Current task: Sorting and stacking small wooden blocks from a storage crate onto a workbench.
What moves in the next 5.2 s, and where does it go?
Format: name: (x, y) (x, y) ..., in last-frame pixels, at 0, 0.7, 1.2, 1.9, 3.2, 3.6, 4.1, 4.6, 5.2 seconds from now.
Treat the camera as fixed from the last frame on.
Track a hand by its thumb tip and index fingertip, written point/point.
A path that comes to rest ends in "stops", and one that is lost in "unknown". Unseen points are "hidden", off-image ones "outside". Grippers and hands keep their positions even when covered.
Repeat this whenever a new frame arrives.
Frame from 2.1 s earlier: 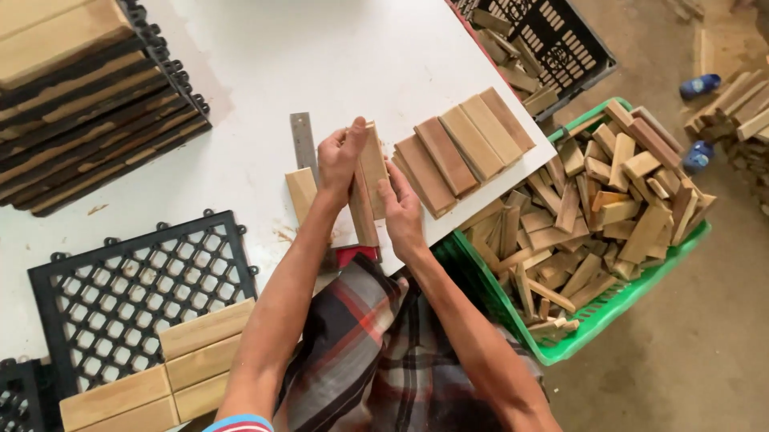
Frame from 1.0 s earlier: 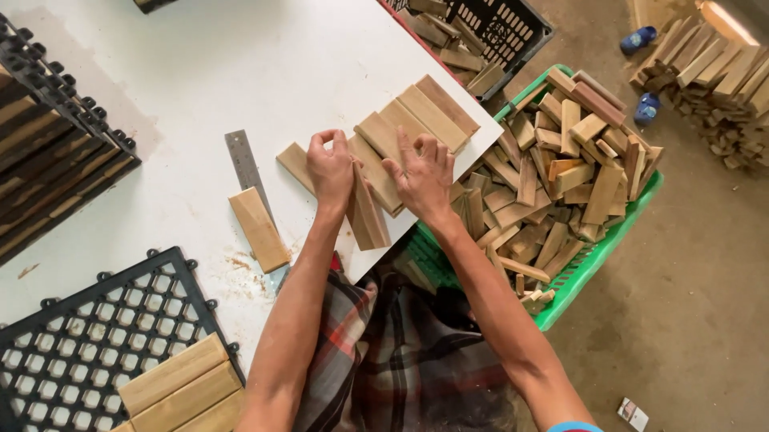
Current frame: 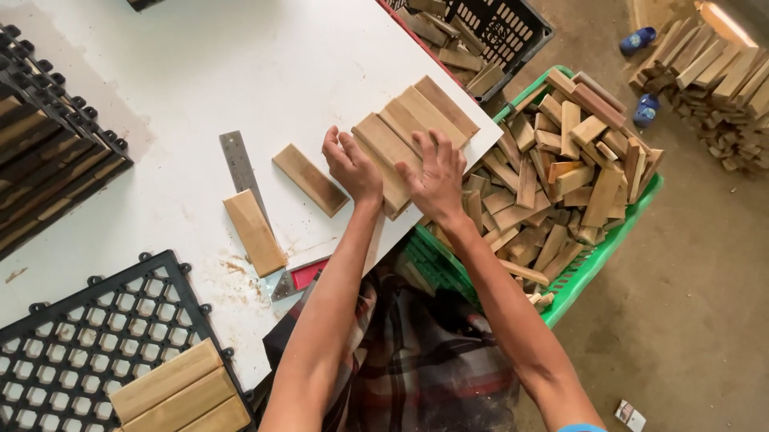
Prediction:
light tan wooden block: (255, 233) (255, 233) (255, 233) (317, 197) hidden hidden hidden hidden hidden
brown wooden block: (309, 180) (309, 180) (284, 180) (334, 193) hidden hidden hidden hidden hidden
reddish-sided wooden block: (389, 187) (374, 177) stops
bunch of yellowish wooden blocks: hidden hidden hidden hidden hidden hidden hidden (514, 240) (545, 192)
bunch of tan wooden blocks: hidden hidden hidden hidden (486, 264) (559, 235) (540, 245) (540, 251) (553, 241)
left hand: (341, 137)/(335, 129) (375, 101)/(380, 107) (248, 162)/(215, 141) (328, 194)/(291, 173) (483, 277)/(465, 244) (492, 267)/(473, 243) (532, 213)/(500, 225) (516, 222)/(513, 216) (557, 206)/(542, 180)
right hand: (394, 163)/(413, 133) (417, 151)/(452, 147) (300, 208)/(297, 177) (324, 247)/(334, 207) (495, 284)/(496, 258) (526, 234)/(544, 222) (520, 247)/(530, 256) (530, 254)/(537, 260) (540, 232)/(544, 234)

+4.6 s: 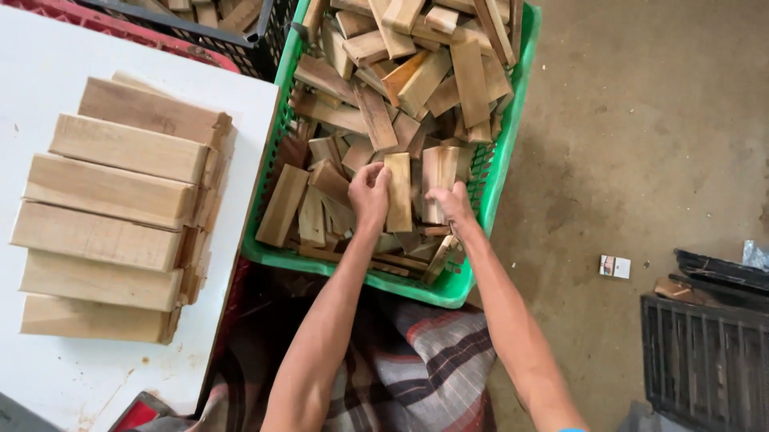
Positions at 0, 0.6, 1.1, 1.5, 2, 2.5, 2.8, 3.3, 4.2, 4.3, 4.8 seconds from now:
bunch of yellowish wooden blocks: (398, 192) (396, 121) (364, 131) (360, 140) (371, 160) (377, 194) (384, 183) (410, 158) (412, 145) (430, 94) (437, 85)
bunch of tan wooden blocks: (440, 180) (438, 172) (416, 132) (417, 153) (447, 136) (420, 160) (445, 159) (442, 160) (469, 92) (464, 86) (479, 78)
left hand: (388, 170)/(383, 164) (418, 130)/(384, 106) (387, 134)/(362, 123) (383, 144)/(356, 143) (385, 148)/(375, 157) (394, 183)/(374, 185) (400, 173)/(380, 170) (423, 162)/(399, 160) (440, 163)/(408, 141) (451, 131)/(409, 70) (429, 117)/(421, 80)
right hand: (428, 194)/(444, 189) (415, 173)/(428, 166) (401, 139)/(414, 134) (397, 163)/(410, 150) (440, 130)/(445, 124) (405, 159)/(429, 148) (433, 155)/(461, 144) (424, 177)/(458, 143) (454, 101)/(491, 79) (444, 101)/(490, 78) (456, 105)/(492, 75)

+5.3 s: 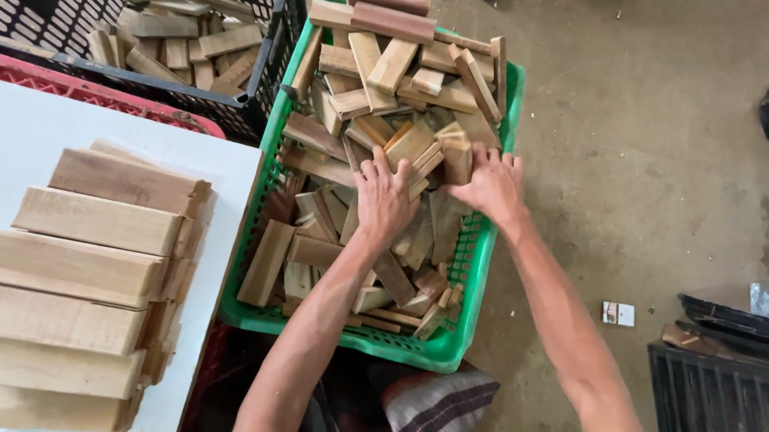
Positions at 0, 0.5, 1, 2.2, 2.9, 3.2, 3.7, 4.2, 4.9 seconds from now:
bunch of yellowish wooden blocks: (413, 156) (393, 211) (344, 262) (261, 366) outside outside outside outside outside
bunch of tan wooden blocks: (455, 156) (451, 227) (399, 246) (300, 254) outside outside outside outside hidden
orange wooden block: hidden hidden (358, 230) hidden outside outside hidden hidden hidden
left hand: (415, 200)/(402, 171) (409, 228)/(378, 202) (343, 250)/(335, 245) (255, 359)/(248, 299) outside outside outside outside outside
right hand: (446, 191)/(475, 153) (437, 225)/(446, 224) (381, 255)/(398, 229) (290, 316)/(304, 246) outside outside outside outside outside

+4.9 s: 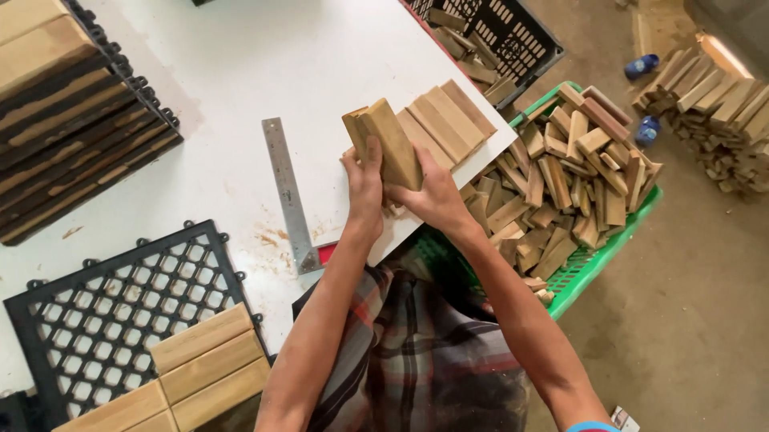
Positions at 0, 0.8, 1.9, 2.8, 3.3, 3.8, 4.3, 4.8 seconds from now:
bunch of yellowish wooden blocks: (384, 144) (409, 135) (433, 125) hidden hidden hidden hidden hidden
orange wooden block: hidden hidden hidden (433, 125) (453, 95) (459, 101) (472, 108) (472, 114)
left hand: (371, 138)/(366, 145) (411, 117)/(392, 129) (424, 117)/(426, 118) (415, 106)/(422, 116) (446, 110)/(444, 95) (467, 132)/(453, 120) (448, 108)/(443, 99) (458, 91)/(439, 79)
right hand: (380, 192)/(398, 143) (463, 111)/(485, 94) (469, 103)/(485, 85) (462, 110)/(479, 85) (452, 125)/(464, 99) (464, 128)/(470, 105) (515, 101)/(515, 94) (503, 96)/(490, 108)

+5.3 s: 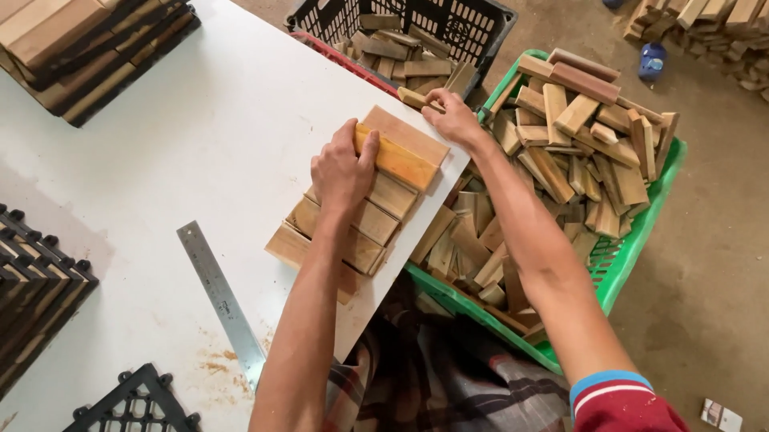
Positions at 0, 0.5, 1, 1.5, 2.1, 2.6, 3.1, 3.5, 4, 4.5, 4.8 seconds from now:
rough cracked wooden block: (418, 100) (431, 108) (443, 116) (453, 123) (391, 125) (401, 134) (394, 123) (389, 130) (401, 135) stops
left hand: (374, 132)/(356, 123) (367, 131)/(355, 121) (363, 128)/(353, 120) (367, 130)/(356, 121) (362, 129)/(354, 115) (360, 129)/(357, 118) (358, 125)/(355, 118) (364, 128)/(351, 121) (375, 129)/(359, 126) (401, 144)/(377, 120) (543, 222)/(550, 201)
right hand: (420, 115)/(425, 104) (434, 119)/(437, 116) (440, 124)/(438, 130) (460, 118)/(464, 105) (410, 146)/(407, 118) (423, 127)/(419, 111) (391, 160)/(410, 142) (412, 144)/(404, 123) (501, 215)/(507, 197) (511, 189)/(564, 164) (507, 197)/(545, 156)

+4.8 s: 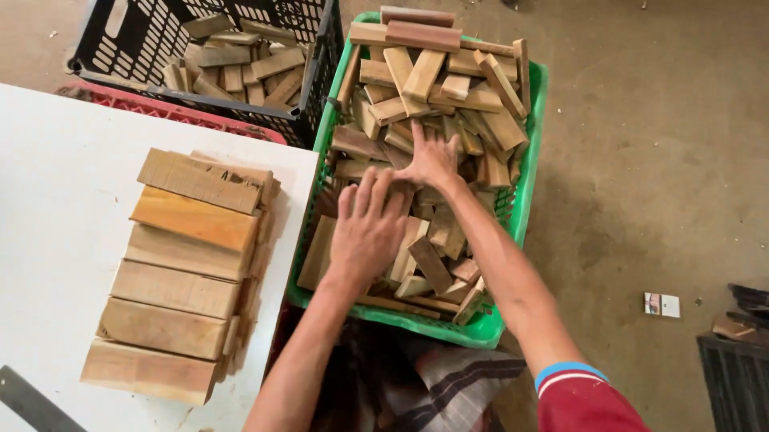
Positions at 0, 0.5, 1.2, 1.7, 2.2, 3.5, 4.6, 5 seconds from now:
bunch of orange and pale blocks: hidden (397, 163) (402, 182) (391, 217) (386, 137) (380, 268) (399, 251) (422, 245)
reddish-brown wooden block: (423, 36) (423, 36) (423, 36) (423, 36) (408, 39) (452, 228) (415, 232) (476, 145)
left hand: (404, 216)/(402, 192) (392, 237)/(374, 211) (384, 218)/(375, 200) (403, 209)/(375, 212) (402, 130)/(389, 125) (395, 262)/(373, 247) (417, 263)/(397, 241) (423, 274)/(409, 258)
right hand: (392, 181)/(414, 125) (399, 183)/(409, 152) (394, 206)/(407, 182) (400, 65)/outside (389, 49)/(426, 27) (433, 245)/(454, 227) (413, 264)/(442, 221) (471, 140)/(495, 146)

